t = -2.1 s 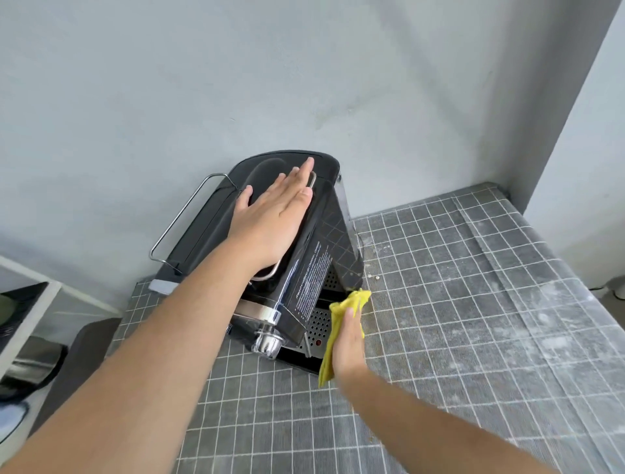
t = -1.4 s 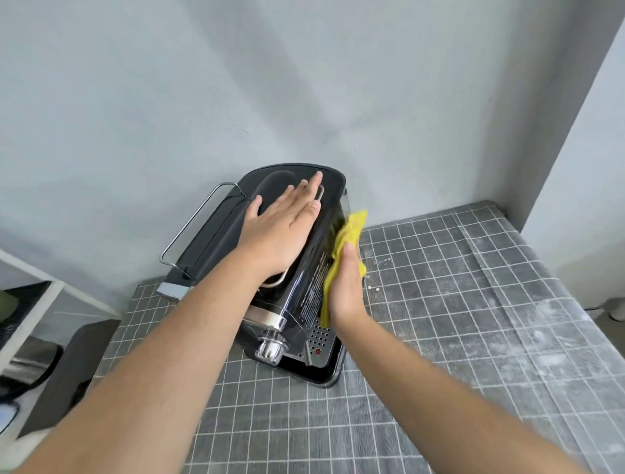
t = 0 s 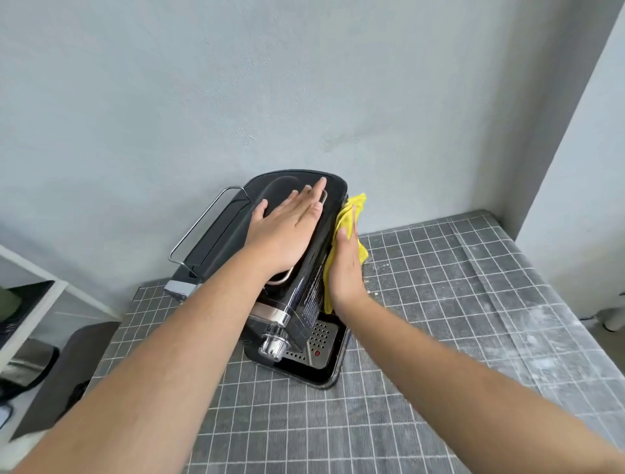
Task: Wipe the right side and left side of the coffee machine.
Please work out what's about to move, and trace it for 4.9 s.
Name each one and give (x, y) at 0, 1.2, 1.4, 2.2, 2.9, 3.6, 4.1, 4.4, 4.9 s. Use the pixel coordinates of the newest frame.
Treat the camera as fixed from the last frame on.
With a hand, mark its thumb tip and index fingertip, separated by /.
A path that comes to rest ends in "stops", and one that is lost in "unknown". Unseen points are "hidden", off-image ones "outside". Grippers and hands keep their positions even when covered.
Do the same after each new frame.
yellow cloth: (344, 235) (309, 292) (342, 234) (346, 323) (346, 266) (345, 236) (345, 270) (330, 262) (280, 146)
left hand: (315, 203)/(325, 177) (316, 205)/(326, 179) (316, 205)/(326, 179) (317, 205)/(325, 179) (316, 204)/(324, 179) (315, 204)/(323, 179) (314, 203)/(323, 179) (315, 201)/(322, 178) (211, 219)/(206, 188)
right hand: (341, 223)/(350, 208) (293, 332)/(308, 271) (337, 218)/(350, 203) (350, 298)/(350, 300) (344, 251)/(353, 236) (343, 231)/(350, 211) (348, 257)/(340, 257) (328, 262)/(322, 234) (268, 149)/(267, 110)

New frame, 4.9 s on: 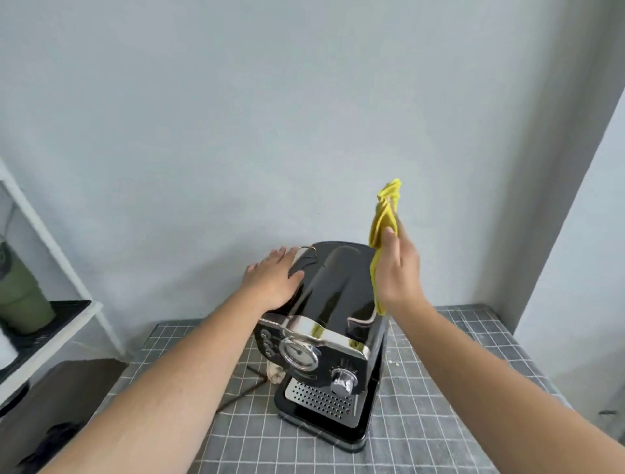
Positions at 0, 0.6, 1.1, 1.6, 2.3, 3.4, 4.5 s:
black coffee machine: (324, 337) (324, 337) (324, 337) (324, 337) (324, 337) (433, 332) (411, 320)
yellow cloth: (384, 227) (336, 268) (333, 271) (335, 277) (335, 277) (335, 277) (407, 261)
left hand: (301, 268)/(294, 244) (282, 276)/(288, 257) (283, 272)/(288, 255) (301, 254)/(294, 235) (294, 259)/(290, 266) (391, 282)/(395, 287) (347, 272)/(368, 249)
right hand: (388, 228)/(380, 204) (305, 270)/(307, 257) (300, 272)/(305, 260) (370, 245)/(383, 244) (386, 282)/(379, 293) (475, 254)/(465, 261) (431, 259)/(416, 253)

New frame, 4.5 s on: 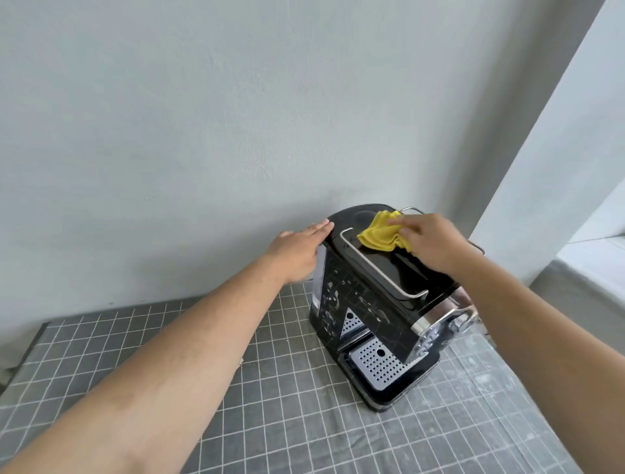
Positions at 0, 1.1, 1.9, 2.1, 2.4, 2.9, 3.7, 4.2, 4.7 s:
yellow cloth: (383, 233) (359, 304) (328, 296) (327, 311) (310, 309) (321, 283) (311, 292) (313, 313) (321, 278)
left hand: (311, 246)/(332, 218) (304, 247)/(347, 220) stops
right hand: (404, 229)/(386, 222) (366, 332)/(349, 290) (333, 323)/(314, 291) (330, 335)/(316, 301) (322, 316)/(315, 280) (334, 293)/(331, 255) (324, 297)/(321, 265) (314, 334)/(302, 305) (325, 288)/(327, 259)

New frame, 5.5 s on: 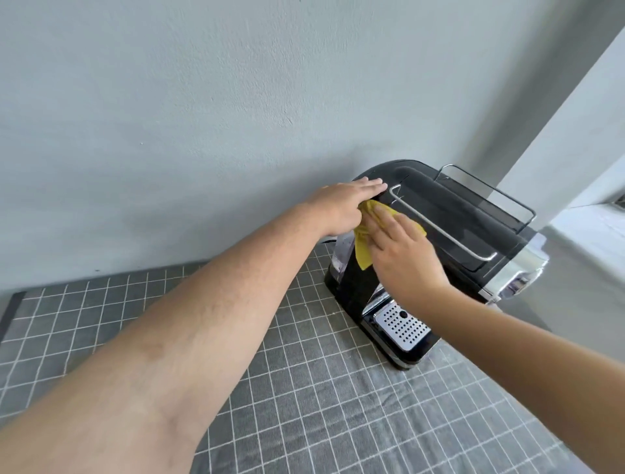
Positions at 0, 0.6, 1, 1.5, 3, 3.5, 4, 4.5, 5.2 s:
yellow cloth: (374, 231) (354, 264) (424, 284) (404, 254) (345, 291) (429, 268) (410, 257) (344, 272) (396, 245)
right hand: (372, 256)/(368, 222) (360, 280)/(350, 254) (456, 319)/(438, 291) (425, 289)/(421, 267) (352, 313)/(349, 299) (464, 312)/(443, 282) (435, 296)/(422, 270) (350, 301)/(343, 272) (421, 283)/(413, 252)

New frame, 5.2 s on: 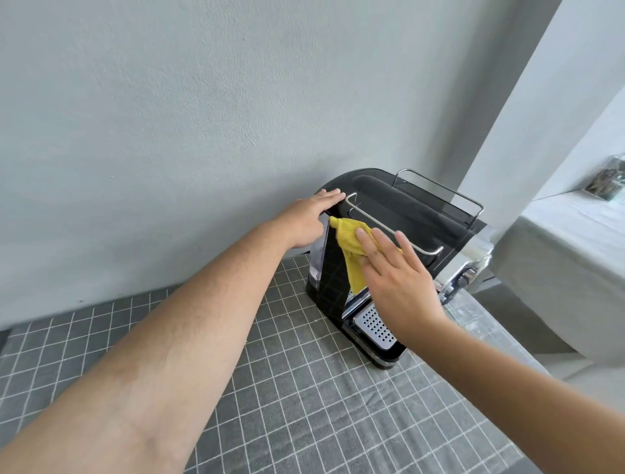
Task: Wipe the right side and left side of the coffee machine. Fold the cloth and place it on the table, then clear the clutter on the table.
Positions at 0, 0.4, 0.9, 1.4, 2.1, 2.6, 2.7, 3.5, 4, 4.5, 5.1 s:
yellow cloth: (353, 249) (353, 243) (357, 264) (325, 289) (296, 348) (283, 418) (283, 414) (288, 432) (299, 431) (306, 401) (309, 366)
left hand: (302, 222)/(342, 191) (301, 226)/(341, 189) (298, 225)/(340, 191) (295, 225)/(341, 192) (278, 335)/(289, 336) (267, 397)/(274, 387) (265, 394)/(274, 381) (259, 436)/(246, 427) (299, 443)/(287, 401) (271, 361)/(270, 367) (268, 375)/(276, 369)
right hand: (378, 282)/(371, 253) (372, 271)/(371, 248) (374, 298)/(370, 270) (337, 317)/(328, 288) (313, 362)/(293, 324) (288, 403)/(283, 372) (290, 401)/(283, 386) (319, 417)/(303, 389) (321, 437)/(318, 429) (338, 327)/(336, 334) (335, 343)/(341, 345)

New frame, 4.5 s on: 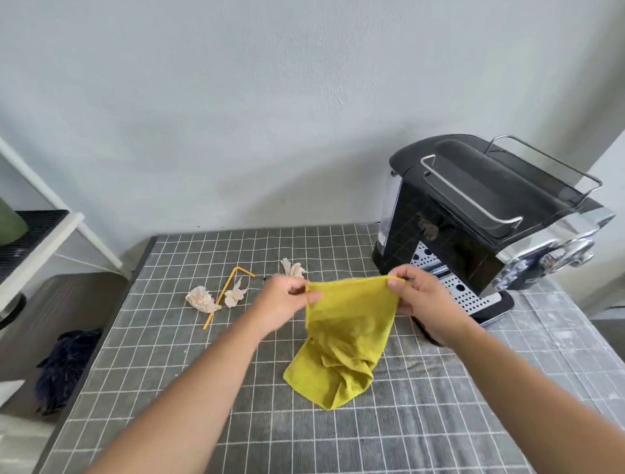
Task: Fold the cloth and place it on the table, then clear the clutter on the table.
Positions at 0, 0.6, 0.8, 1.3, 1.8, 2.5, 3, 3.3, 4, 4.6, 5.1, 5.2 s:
yellow cloth: (344, 334) (349, 302) (348, 387) (348, 370) stops
yellow bendy straw: (225, 288) (225, 288) (225, 288) (225, 288) (225, 288) (222, 285) (222, 287) (219, 277) outside outside outside outside
black bendy straw: (261, 308) (261, 308) (261, 308) (261, 308) (261, 308) (255, 311) (261, 310) (269, 307) outside outside outside outside
left hand: (321, 295)/(320, 300) (315, 302)/(322, 300) (313, 420)/(323, 419) (322, 344)/(313, 327) (324, 368)/(322, 332) (227, 277)/(218, 281) (228, 279)/(221, 292) (227, 269)/(222, 281) outside outside outside outside
right hand: (387, 282)/(384, 287) (377, 288)/(382, 291) (376, 411)/(373, 406) (374, 334)/(376, 318) (356, 353)/(362, 339) (259, 296)/(269, 309) (263, 306)/(269, 312) (273, 300)/(280, 309) outside outside outside outside

